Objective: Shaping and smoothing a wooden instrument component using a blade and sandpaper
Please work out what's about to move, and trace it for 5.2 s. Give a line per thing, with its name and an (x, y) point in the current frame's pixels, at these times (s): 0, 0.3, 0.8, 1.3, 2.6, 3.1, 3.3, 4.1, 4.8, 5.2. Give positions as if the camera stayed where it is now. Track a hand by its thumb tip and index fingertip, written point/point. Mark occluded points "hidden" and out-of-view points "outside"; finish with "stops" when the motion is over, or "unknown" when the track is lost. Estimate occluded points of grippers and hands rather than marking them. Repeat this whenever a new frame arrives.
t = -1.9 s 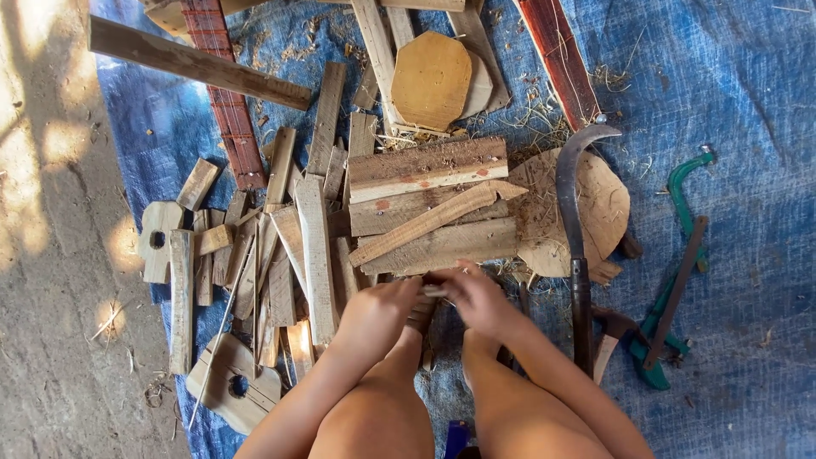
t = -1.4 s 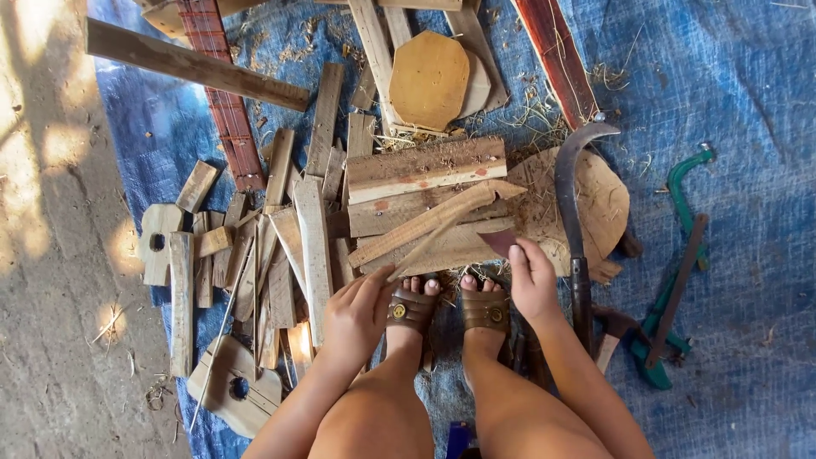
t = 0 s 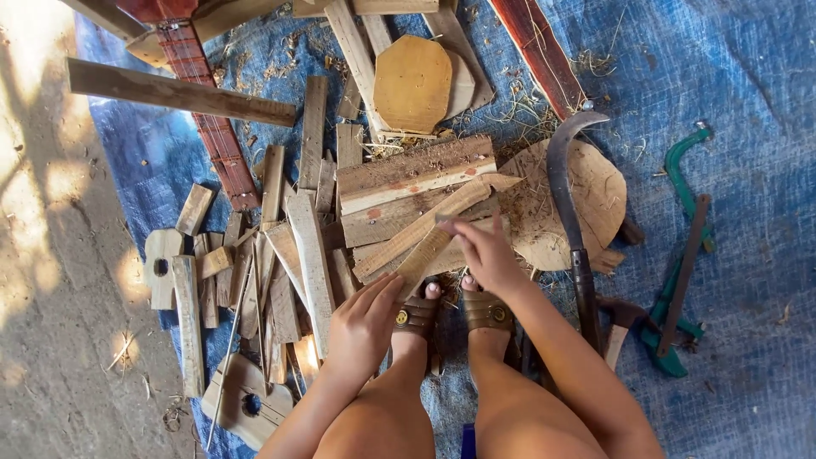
flat rectangular wooden slat: (418, 261) (425, 257) (425, 262) (423, 261) (407, 249) (408, 256) (405, 252) (403, 241) stops
small maroon sandpaper piece: (445, 222) (426, 248) (464, 215) (471, 211) (466, 200) (472, 206) (485, 206) (487, 213) (454, 206) (463, 182)
left hand: (398, 302)/(399, 278) (399, 303)/(401, 279) (402, 307)/(404, 279) (395, 304)/(398, 279) (393, 285)/(380, 276) (382, 274)/(377, 270) (387, 277)/(371, 258) (408, 261)/(403, 232) (421, 275)/(410, 228) (423, 280)/(410, 227)
right hand: (457, 238)/(444, 229) (446, 265)/(436, 247) (475, 225)/(474, 215) (481, 225)/(485, 214) (475, 208)/(476, 195) (482, 209)/(484, 200) (489, 211)/(489, 202) (497, 221)/(498, 213) (454, 225)/(449, 212) (468, 196)/(467, 187)

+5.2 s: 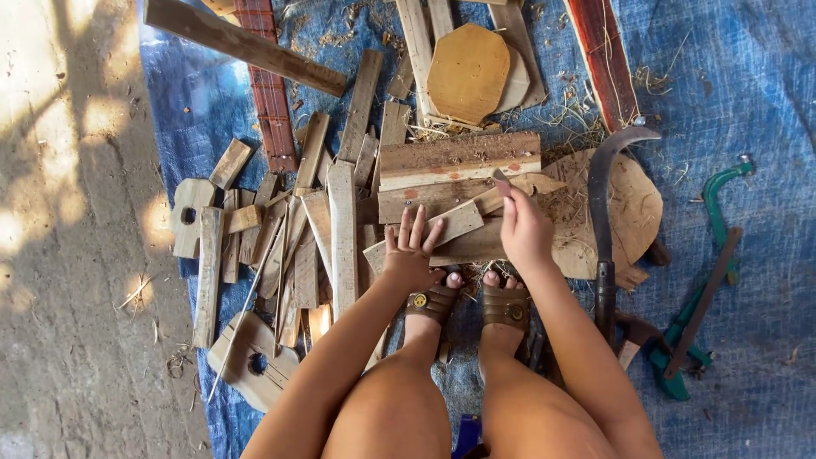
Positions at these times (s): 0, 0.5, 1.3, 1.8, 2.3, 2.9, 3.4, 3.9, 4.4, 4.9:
small maroon sandpaper piece: (502, 184) (488, 215) (488, 216) (476, 211) (497, 241) (517, 245) (491, 228) (490, 211) (495, 242) (484, 239)
right hand: (505, 199)/(505, 189) (494, 253)/(482, 213) (492, 244)/(486, 214) (485, 231)/(470, 213) (512, 267)/(500, 245) (519, 255)/(517, 272) (498, 245)/(497, 236) (494, 225)/(497, 218) (505, 253)/(503, 249) (487, 263)/(480, 242)

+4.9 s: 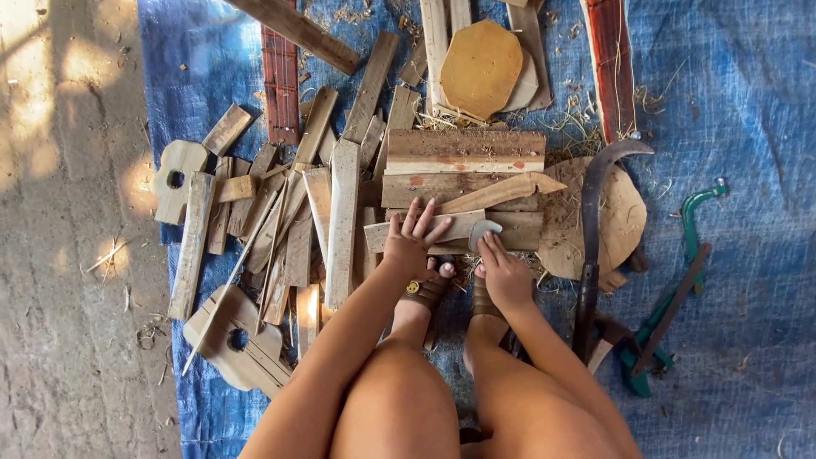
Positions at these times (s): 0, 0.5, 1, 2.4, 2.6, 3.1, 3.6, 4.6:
small maroon sandpaper piece: (483, 233) (518, 264) (514, 233) (491, 215) (492, 215) (491, 214) (477, 217) (477, 201)
left hand: (435, 270)/(445, 219) (426, 255)/(448, 223) (427, 238)/(435, 220) (423, 235)/(414, 233) stops
right hand: (484, 257)/(480, 236) (529, 271)/(526, 264) (521, 237)/(517, 239) (495, 221)/(490, 213) (498, 220)/(494, 213) (497, 220)/(493, 214) (487, 227)/(481, 228) (474, 217)/(467, 200)

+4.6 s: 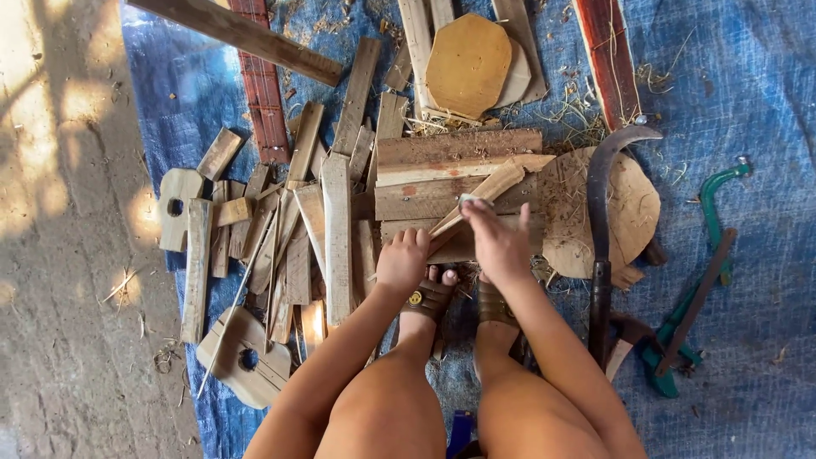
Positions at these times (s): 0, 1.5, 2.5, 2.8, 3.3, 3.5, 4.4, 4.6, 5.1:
flat rectangular wooden slat: (432, 240) (440, 235) (420, 254) (417, 256) (458, 241) (466, 239) (475, 230) (476, 222) (477, 223)
small maroon sandpaper piece: (474, 204) (459, 215) (464, 216) (466, 214) (501, 209) (488, 212) (501, 197) (496, 210) (501, 218)
left hand: (423, 246)/(417, 243) (453, 226)/(451, 221) (379, 275)/(360, 241) (391, 282)/(391, 265) (444, 257)/(436, 245) (458, 234)/(443, 233) (468, 250)/(455, 237) (465, 250)/(454, 237) (466, 251)/(454, 246)
right hand: (472, 221)/(464, 205) (468, 232)/(460, 224) (470, 233)/(456, 224) (471, 231)/(457, 220) (508, 219)/(497, 209) (496, 237)/(487, 227) (505, 209)/(497, 204) (498, 228)/(485, 220) (510, 235)/(508, 221)

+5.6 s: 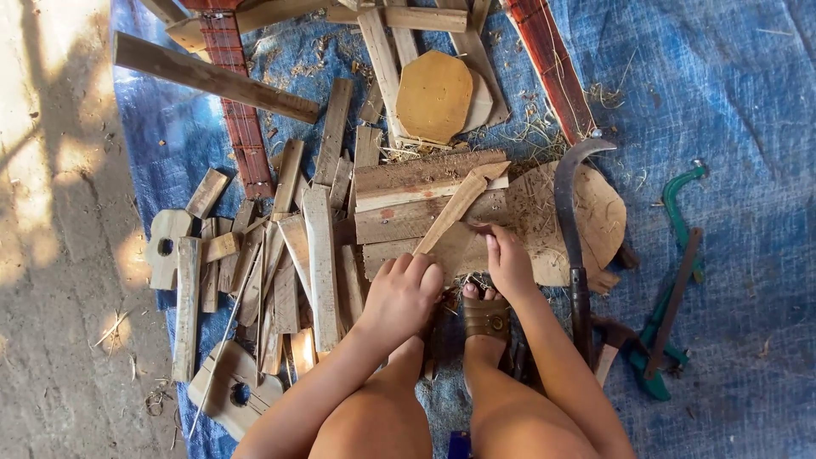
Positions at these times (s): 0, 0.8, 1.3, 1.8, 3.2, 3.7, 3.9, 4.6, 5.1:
flat rectangular wooden slat: (449, 251) (358, 242) (347, 237) (369, 241) stops
small maroon sandpaper piece: (481, 228) (553, 250) (557, 258) (586, 260) stops
carved wooden piece with pointed tip: (450, 214) (450, 214) (450, 214) (450, 214) (507, 207) (498, 209) (496, 210) (507, 213) (518, 204)
curved sickle blade with black handle: (574, 252) (574, 252) (574, 252) (592, 238) (599, 240) (578, 231) (558, 236) (560, 241) (587, 226)
left hand: (440, 282)/(432, 272) (298, 274)/(313, 268) (303, 282)/(309, 284) (377, 293)/(353, 256) (446, 233)/(446, 220) (441, 234)/(451, 219) (452, 230)/(452, 219) (460, 226)/(456, 215) (462, 223)/(460, 209)
right hand: (490, 237)/(486, 231) (567, 248)/(566, 246) (556, 260)/(567, 257) (583, 289)/(600, 280) (568, 294)/(574, 294) (557, 292)/(551, 297) (550, 283)/(551, 284) (542, 291)/(542, 301) (559, 282)/(561, 296)

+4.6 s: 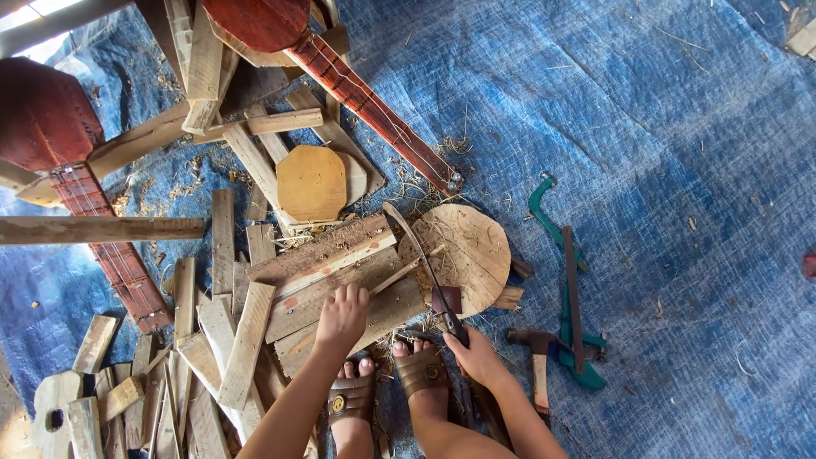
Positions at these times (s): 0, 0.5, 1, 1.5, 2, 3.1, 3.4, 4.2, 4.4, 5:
carved wooden piece with pointed tip: (393, 278) (401, 267) (402, 261) (397, 263) (400, 267) (403, 265) (403, 267) (402, 268) (404, 268) (402, 282)
curved sickle blade with black handle: (437, 287) (444, 267) (434, 260) (434, 261) (437, 264) (442, 254) (449, 253) (458, 256) (460, 257) (445, 282)
right hand: (447, 336)/(452, 346) (452, 322)/(459, 334) (446, 315)/(456, 326) (445, 315)/(453, 324) (446, 315)/(453, 326) (449, 309)/(448, 310) (456, 310)/(456, 311) (464, 317)/(465, 318) (467, 318)/(469, 320) (457, 325)/(461, 343)

